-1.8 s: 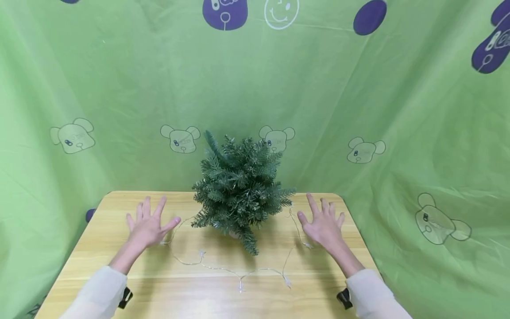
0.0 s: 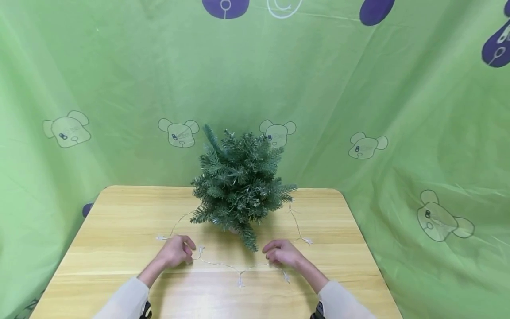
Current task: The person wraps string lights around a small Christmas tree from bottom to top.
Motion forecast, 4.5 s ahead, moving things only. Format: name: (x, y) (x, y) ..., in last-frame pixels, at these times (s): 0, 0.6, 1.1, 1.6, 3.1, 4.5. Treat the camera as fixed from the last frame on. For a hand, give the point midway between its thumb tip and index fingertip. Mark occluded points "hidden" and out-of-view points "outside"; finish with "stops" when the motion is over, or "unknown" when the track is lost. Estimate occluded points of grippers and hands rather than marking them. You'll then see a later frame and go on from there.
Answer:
star string lights: (227, 266) (227, 266) (228, 266) (229, 257) (225, 254) (243, 236)
left hand: (206, 254) (208, 260) (206, 259) (206, 252) (171, 251) (201, 184)
right hand: (279, 254) (280, 265) (279, 266) (284, 261) (319, 251) (325, 253)

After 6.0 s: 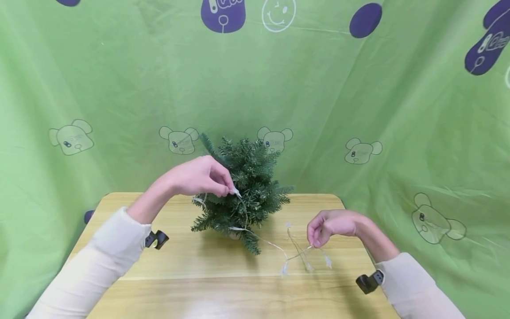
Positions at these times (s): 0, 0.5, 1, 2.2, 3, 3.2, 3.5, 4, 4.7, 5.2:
star string lights: (255, 234) (255, 234) (254, 239) (283, 230) (291, 203) (293, 202) (292, 215) (287, 189) (296, 159) (292, 176)
left hand: (242, 193) (242, 195) (245, 192) (287, 226) (294, 218) (297, 212) (298, 222) (291, 197) (299, 171) (286, 180)
right hand: (326, 244) (325, 243) (325, 242) (352, 211) (382, 162) (391, 152) (394, 152) (393, 157) (390, 163) (386, 165)

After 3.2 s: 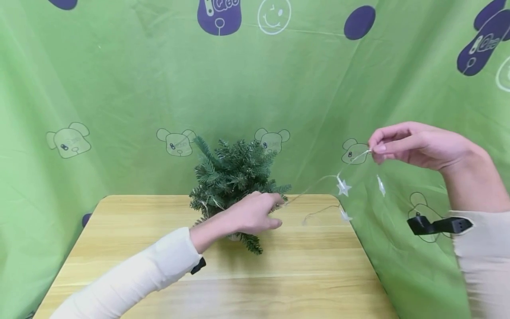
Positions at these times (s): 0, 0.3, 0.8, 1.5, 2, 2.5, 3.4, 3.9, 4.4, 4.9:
star string lights: (290, 202) (290, 215) (284, 190) (293, 160) (289, 177) (284, 188) (341, 196) (357, 193) (325, 208) (303, 188)
left hand: (295, 212) (295, 223) (288, 198) (296, 172) (283, 181) (280, 189) (353, 186) (363, 195) (370, 201) (345, 185)
right hand: (386, 152) (389, 152) (389, 157) (385, 163) (382, 165) (380, 165) (384, 163) (391, 162) (389, 167) (378, 169)

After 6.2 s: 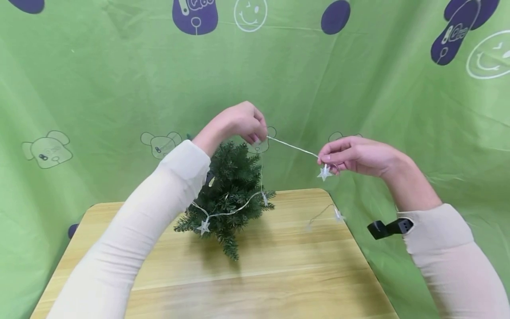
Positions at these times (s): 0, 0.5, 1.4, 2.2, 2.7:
star string lights: (261, 188) (248, 188) (247, 188) stops
left hand: (277, 139) (276, 134) (272, 133) (247, 132) (236, 139)
right hand: (334, 164) (333, 163) (335, 161) (326, 163) (323, 163)

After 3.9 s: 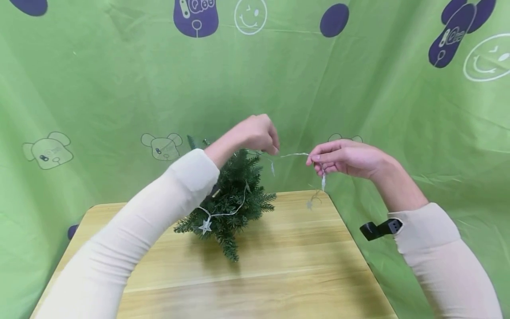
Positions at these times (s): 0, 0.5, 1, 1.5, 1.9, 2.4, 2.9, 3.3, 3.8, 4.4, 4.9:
star string lights: (245, 191) (246, 190) (246, 191) (245, 190) (245, 190) (244, 190) (244, 191) (234, 182) (233, 189) (232, 192) (232, 187)
left hand: (289, 152) (291, 146) (255, 121) (220, 118) (201, 131) (193, 149) (193, 149) (196, 175) (196, 180) (198, 179) (201, 173)
right hand: (323, 163) (324, 164) (323, 166) (314, 170) (306, 174) (302, 175) (309, 170) (312, 189) (309, 195) (314, 192) (319, 186)

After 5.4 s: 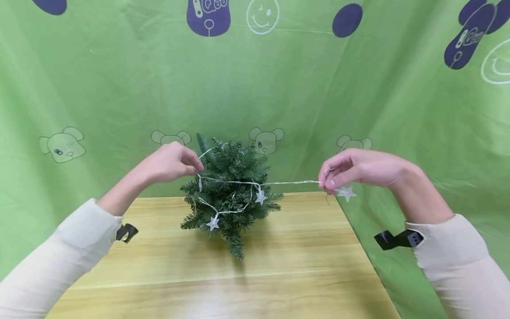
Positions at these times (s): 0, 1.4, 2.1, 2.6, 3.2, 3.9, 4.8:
left hand: (213, 171) (211, 168) (225, 140) (234, 153) (239, 177) (223, 175) (223, 175)
right hand: (337, 188) (329, 186) (334, 176) (335, 179) (334, 181) (322, 159) (277, 124)

